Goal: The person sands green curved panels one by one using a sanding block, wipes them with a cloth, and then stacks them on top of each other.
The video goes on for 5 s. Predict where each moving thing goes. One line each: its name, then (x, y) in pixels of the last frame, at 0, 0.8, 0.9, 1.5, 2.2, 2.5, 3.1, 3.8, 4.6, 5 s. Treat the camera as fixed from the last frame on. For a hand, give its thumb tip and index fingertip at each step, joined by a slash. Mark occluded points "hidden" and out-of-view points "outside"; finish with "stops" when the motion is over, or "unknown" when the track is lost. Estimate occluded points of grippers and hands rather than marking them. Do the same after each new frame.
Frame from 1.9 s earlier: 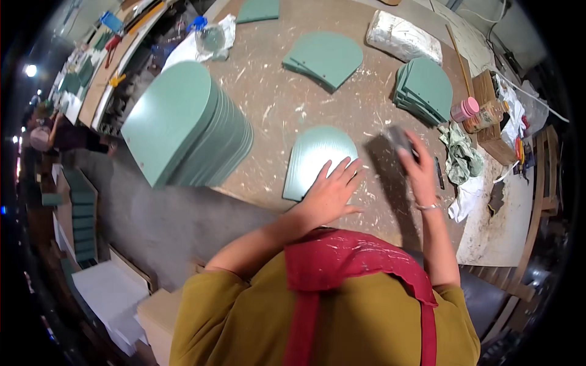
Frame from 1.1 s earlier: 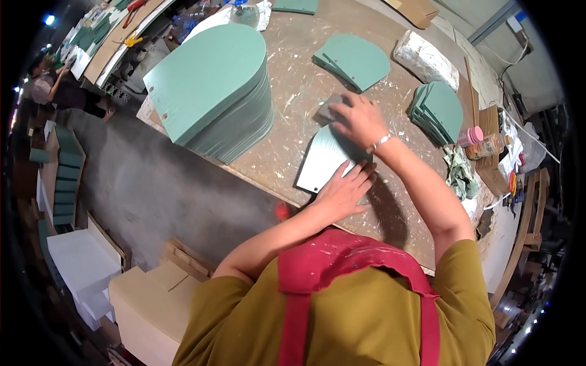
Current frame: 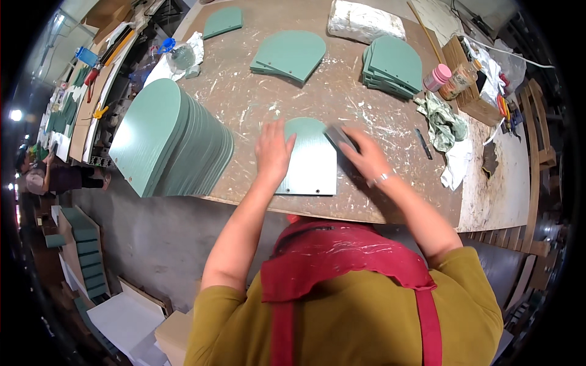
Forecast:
gray sanding block: (340, 139) (386, 167) (385, 168) (369, 165) (345, 167) (368, 145) (330, 191) (340, 120) (372, 116) (382, 127)
green arched panel: (306, 157) (304, 155) (304, 155) (304, 155) (291, 142) (308, 151) (310, 154) (310, 151) (308, 156) (311, 82)
left hand: (295, 138)/(281, 120) (328, 179)/(324, 139) (334, 199)/(332, 159) (292, 164)/(277, 143) (262, 159)/(244, 136) (311, 188)/(318, 180) (306, 155)/(304, 132) (330, 192)/(339, 166) (275, 158)/(257, 140) (265, 74)/(270, 81)
right hand: (342, 147)/(342, 130) (386, 177)/(390, 154) (384, 175)/(387, 155) (380, 163)/(370, 150) (358, 165)/(340, 154) (387, 139)/(368, 132) (342, 203)/(329, 189) (343, 125)/(346, 113) (373, 119)/(373, 111) (388, 126)/(382, 118)

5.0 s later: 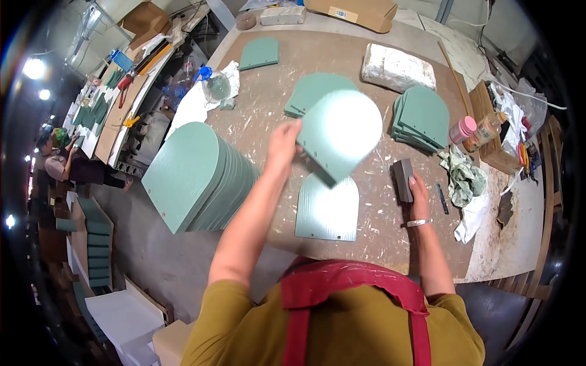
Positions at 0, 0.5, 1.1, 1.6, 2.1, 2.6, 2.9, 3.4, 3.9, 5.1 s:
gray sanding block: (404, 179) (403, 185) (294, 226) (319, 161) (365, 167) (361, 225) (385, 227) (355, 234) (387, 224) (372, 196)
green arched panel: (340, 134) (327, 101) stops
green arched panel: (328, 210) (328, 210) (339, 188) (334, 197) (331, 202) (330, 201) (329, 201) (327, 202) (328, 211) (328, 204)
left hand: (297, 123)/(301, 128) (326, 141)/(320, 126) (370, 238)/(378, 214) (368, 233)/(375, 215) (345, 201)/(344, 180) (318, 179)/(311, 162) (316, 179)/(308, 161) (305, 231)/(297, 216) (316, 236)/(325, 224) (345, 238)/(351, 214)
right hand: (409, 179)/(404, 170) (410, 184)/(408, 174) (312, 231)/(298, 222) (322, 172)/(322, 157) (365, 175)/(367, 156) (362, 247)/(361, 224) (384, 243)/(383, 222) (361, 237)/(360, 216) (401, 222)/(386, 217) (374, 201)/(377, 181)

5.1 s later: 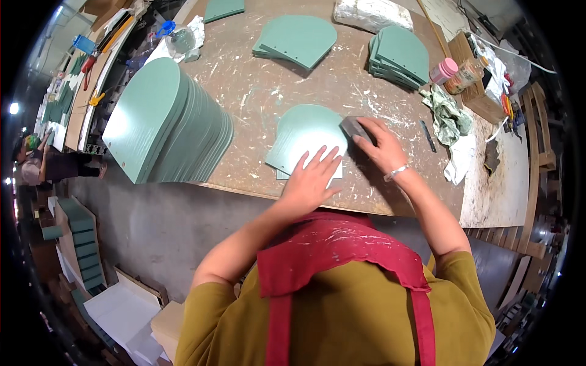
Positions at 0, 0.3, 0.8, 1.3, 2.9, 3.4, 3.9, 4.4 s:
gray sanding block: (355, 131) (268, 146) (373, 128) (393, 169) (339, 117) (282, 122) (283, 163) (317, 103)
green arched panel: (308, 143) (317, 139) (310, 148) (329, 110) (404, 50) stops
green arched panel: (335, 172) (335, 172) (335, 172) (335, 172) (312, 142) (305, 147) (306, 138) (316, 163)
left hand: (330, 179)/(334, 152) (335, 186)/(339, 158) (305, 169)/(289, 140) (294, 94)/(292, 100) (314, 149)/(309, 123) (337, 179)/(341, 158) (333, 178)/(343, 160) (341, 212)/(351, 174)
right hand: (358, 136)/(360, 116) (280, 157)/(269, 145) (374, 138)/(376, 115) (393, 173)/(398, 154) (342, 134)/(347, 112) (287, 140)/(281, 120) (301, 173)/(279, 165) (323, 118)/(316, 97)

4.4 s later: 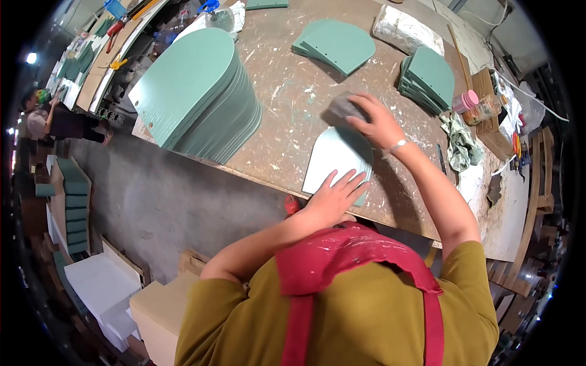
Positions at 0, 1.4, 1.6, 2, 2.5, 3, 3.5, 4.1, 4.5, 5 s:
gray sanding block: (347, 108) (372, 103) (329, 109) (346, 103) (372, 127) (409, 113) (406, 116) (400, 180) (373, 169) (278, 146)
green arched panel: (338, 165) (330, 137) (319, 144) (324, 142) (324, 124) (342, 105) (370, 133) (434, 73) stops
green arched panel: (182, 83) (182, 83) (182, 83) (182, 83) (182, 83) (182, 83) (182, 83) (182, 83) (182, 83) (201, 95)
left hand: (349, 218)/(366, 182) (311, 147)/(304, 129) (307, 149)/(302, 133) (304, 154)/(298, 138) (290, 132)/(291, 119) (303, 111)/(316, 108) (334, 124)/(340, 118) (385, 85)/(371, 87) (253, 127)/(276, 113) (178, 121)/(178, 114)
right hand: (350, 123)/(347, 103) (368, 117)/(373, 93) (333, 133)/(334, 104) (348, 115)/(352, 95) (374, 130)/(375, 119) (401, 134)/(411, 106) (400, 119)/(396, 103) (403, 181)/(402, 165) (384, 170)/(373, 157) (285, 138)/(270, 141)

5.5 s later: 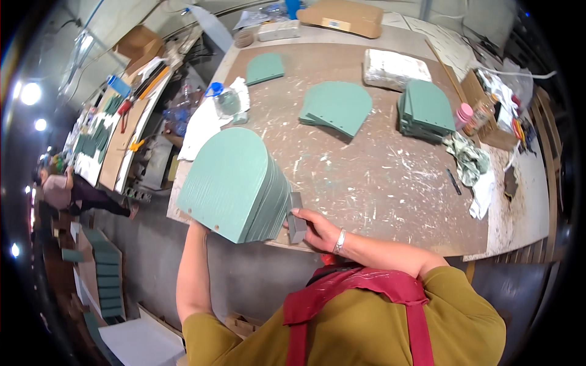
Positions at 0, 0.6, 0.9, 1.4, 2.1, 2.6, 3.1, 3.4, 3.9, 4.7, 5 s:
gray sanding block: (296, 218) (371, 207) (399, 227) (376, 116) (336, 112) (389, 108) (433, 178) (420, 216) (430, 132) (333, 126) (333, 194)
green arched panel: (340, 107) (340, 107) (340, 107) (339, 108) (309, 112) (293, 119) stops
tall stack of green panels: (247, 192) (318, 179) (369, 182) (379, 182) stops
short stack of green panels: (335, 112) (335, 112) (335, 112) (336, 113) (311, 115) (293, 124) stops
green arched panel: (224, 182) (322, 169) (376, 169) (389, 172) (389, 172) (389, 172) (383, 168) (376, 165) (377, 167) (385, 167) (382, 162)
left hand: (212, 190)/(216, 187) (277, 209)/(273, 200) (326, 198)/(324, 193) (295, 98)/(291, 100) (287, 115)/(280, 121) (267, 122)/(260, 107) (390, 142)/(378, 111) (384, 140)/(374, 112) (382, 142)/(376, 110) (414, 215)/(426, 183) (415, 218)/(424, 186)
right hand: (295, 210)/(290, 213) (368, 204)/(359, 194) (402, 205)/(390, 198) (382, 121)/(367, 129) (334, 107)/(327, 104) (390, 104)/(386, 95) (429, 206)/(434, 166) (419, 236)/(421, 216) (430, 148)/(426, 120) (344, 143)/(333, 126) (350, 215)/(325, 194)

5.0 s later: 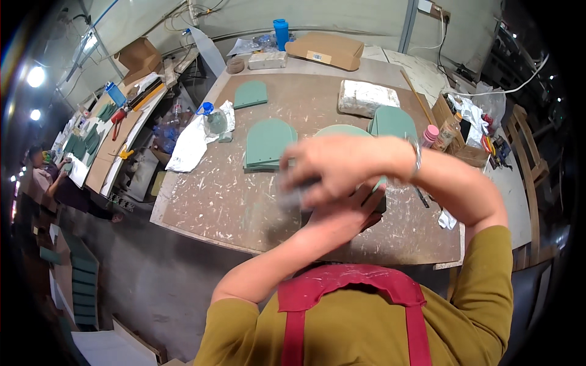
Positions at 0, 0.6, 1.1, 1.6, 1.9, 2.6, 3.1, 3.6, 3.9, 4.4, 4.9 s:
gray sanding block: (295, 189) (350, 89) (390, 160) (398, 167) (399, 168) (394, 129) (418, 142) (387, 207) (400, 168) (294, 195) (334, 117)
green arched panel: (341, 168) (344, 166) (339, 167) (341, 162) (346, 163) (305, 100) (346, 174) stops
left hand: (374, 217)/(379, 188) (354, 209)/(355, 177) (301, 188)/(294, 166) (310, 197)/(292, 163) (318, 194)/(294, 156) (265, 133)/(256, 111) (371, 234)/(372, 196) (361, 227)/(354, 198) (361, 225)/(355, 199) stops
right hand: (309, 206)/(289, 191) (353, 101)/(351, 89) (396, 154)/(373, 146) (409, 157)/(378, 147) (412, 160)/(381, 145) (393, 148)/(397, 113) (421, 151)/(417, 130) (391, 224)/(386, 195) (399, 190)/(399, 155) (307, 203)/(288, 183) (338, 129)/(337, 114)

